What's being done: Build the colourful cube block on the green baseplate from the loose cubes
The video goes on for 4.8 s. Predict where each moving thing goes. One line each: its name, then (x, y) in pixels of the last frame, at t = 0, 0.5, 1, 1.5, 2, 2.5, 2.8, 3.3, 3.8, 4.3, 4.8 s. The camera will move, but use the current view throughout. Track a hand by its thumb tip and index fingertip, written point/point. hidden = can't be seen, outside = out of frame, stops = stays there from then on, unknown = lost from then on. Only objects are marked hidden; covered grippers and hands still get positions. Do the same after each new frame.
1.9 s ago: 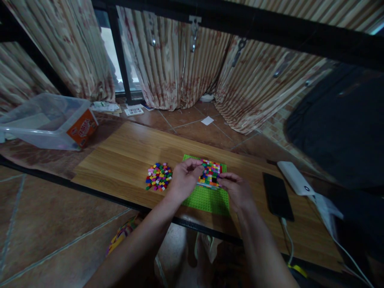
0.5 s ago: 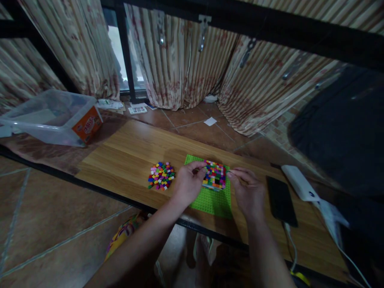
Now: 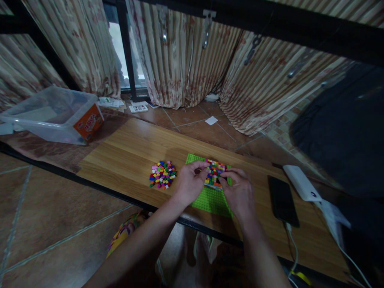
left hand: (208, 170)/(212, 167) (208, 171)/(211, 168) (210, 175)/(215, 173) (214, 175)/(219, 174) (212, 175)/(216, 170) (195, 168)/(201, 163) unknown
right hand: (222, 176)/(219, 177) (223, 176)/(220, 179) (229, 176)/(225, 177) (233, 173)/(229, 174) (219, 171)/(221, 175) (221, 171)/(222, 177) (235, 168)/(231, 177) (226, 169)/(224, 177) (223, 169)/(221, 177) (224, 168)/(221, 174) (202, 177)/(202, 171)

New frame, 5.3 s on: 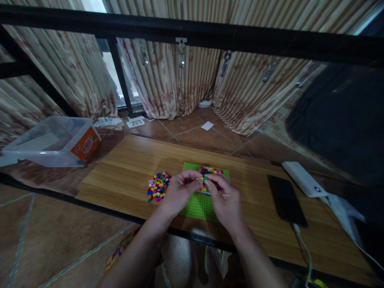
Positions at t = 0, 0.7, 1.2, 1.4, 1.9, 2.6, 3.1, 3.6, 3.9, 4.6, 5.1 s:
green cube: (205, 178) (211, 177) (222, 183) (220, 184) (219, 185) hidden hidden hidden hidden hidden hidden
left hand: (207, 182)/(205, 180) (205, 181)/(206, 180) (200, 180)/(202, 181) (200, 180)/(203, 181) (200, 182)/(204, 180) (204, 185)/(209, 181) (207, 185)/(210, 185) (199, 180)/(203, 176) (201, 182)/(205, 179) stops
right hand: (208, 182)/(203, 178) (216, 179)/(210, 177) (224, 184)/(220, 184) (221, 186)/(218, 187) (220, 185)/(219, 186) (221, 182)/(217, 181) (211, 184)/(207, 185) (221, 184)/(217, 184) (218, 186)/(215, 188) (216, 185)/(212, 187) (215, 186)/(209, 186)

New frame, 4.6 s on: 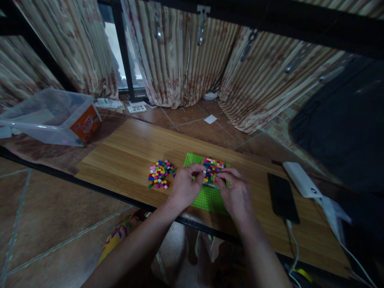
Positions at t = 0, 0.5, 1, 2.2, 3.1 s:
white cube: (205, 172) (205, 172) (205, 173) (217, 176) (217, 176)
left hand: (204, 173)/(209, 172) (204, 173)/(209, 172) (204, 173)/(209, 171) (212, 179)/(217, 171) (208, 180)/(215, 176)

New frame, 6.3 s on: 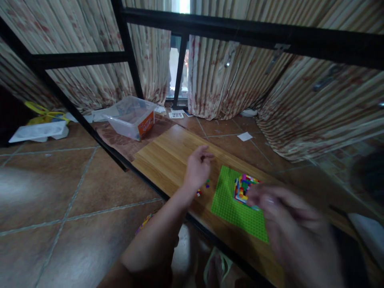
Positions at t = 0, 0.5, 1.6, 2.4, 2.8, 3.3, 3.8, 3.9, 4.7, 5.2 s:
handful of colourful cubes: hidden hidden (225, 179) (230, 191) (231, 187) (236, 189) (235, 188) (236, 188) (238, 192) (242, 197)
white cube: hidden hidden (228, 181) (242, 188) (301, 196) (277, 199) (266, 199) (265, 199) (266, 201) hidden
left hand: (209, 163)/(211, 148) (200, 154)/(199, 148) (226, 175)/(230, 174) (248, 186)/(242, 184) (245, 182)/(240, 181) (250, 184)/(244, 183) (248, 183)/(244, 181) (248, 183)/(244, 182) (250, 187)/(246, 185) (258, 192)/(251, 191)
right hand: (245, 208)/(241, 205) (195, 196)/(201, 190) (228, 183)/(232, 177) (245, 189)/(241, 189) (301, 196)/(303, 190) (279, 200)/(272, 196) (266, 202)/(263, 199) (266, 202)/(264, 200) (265, 200)/(268, 198) (253, 196)/(249, 190)

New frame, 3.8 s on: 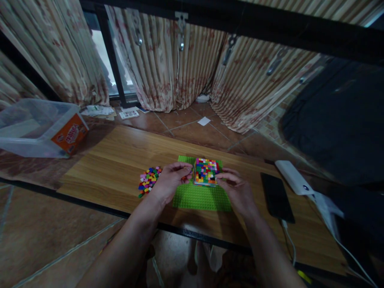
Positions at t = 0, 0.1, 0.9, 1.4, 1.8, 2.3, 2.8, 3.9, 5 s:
handful of colourful cubes: (186, 178) (186, 178) (190, 181) (193, 185) (194, 185) (184, 185) (185, 186) (183, 186) hidden
purple cube: hidden hidden hidden (201, 177) (202, 176) (218, 172) (218, 172) (216, 177) hidden
orange cube: hidden hidden hidden hidden hidden (192, 170) (191, 171) (192, 173) (204, 181)
left hand: (195, 169)/(193, 168) (195, 169)/(193, 169) (198, 172)/(196, 171) (204, 175)/(201, 175) (203, 173)/(200, 172) (194, 169)/(193, 170) (193, 169)/(191, 170) (195, 170)/(194, 169) (207, 176)/(207, 171)
right hand: (217, 179)/(215, 177) (217, 179)/(216, 178) (215, 178)/(218, 175) (202, 180)/(199, 175) (204, 178)/(200, 176) (217, 173)/(216, 170) (219, 174)/(217, 171) (216, 179)/(217, 177) (208, 179)/(203, 179)

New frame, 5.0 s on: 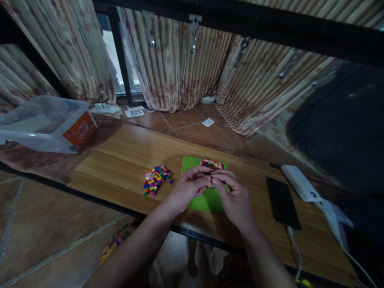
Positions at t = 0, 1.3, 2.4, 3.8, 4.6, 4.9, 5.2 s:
orange cube: (210, 182) (228, 172) (219, 178) hidden hidden hidden hidden
yellow cube: hidden hidden hidden (206, 184) (230, 172) (214, 178) (213, 177)
left hand: (214, 177)/(213, 172) (205, 172)/(201, 177) (205, 173)/(202, 177) (213, 179)/(211, 183) (204, 168)/(201, 176) stops
right hand: (214, 180)/(209, 180) (230, 175)/(227, 171) (220, 179)/(218, 179) (212, 181)/(208, 177) (230, 176)/(228, 173) (217, 180)/(215, 178) (216, 179)/(215, 178)

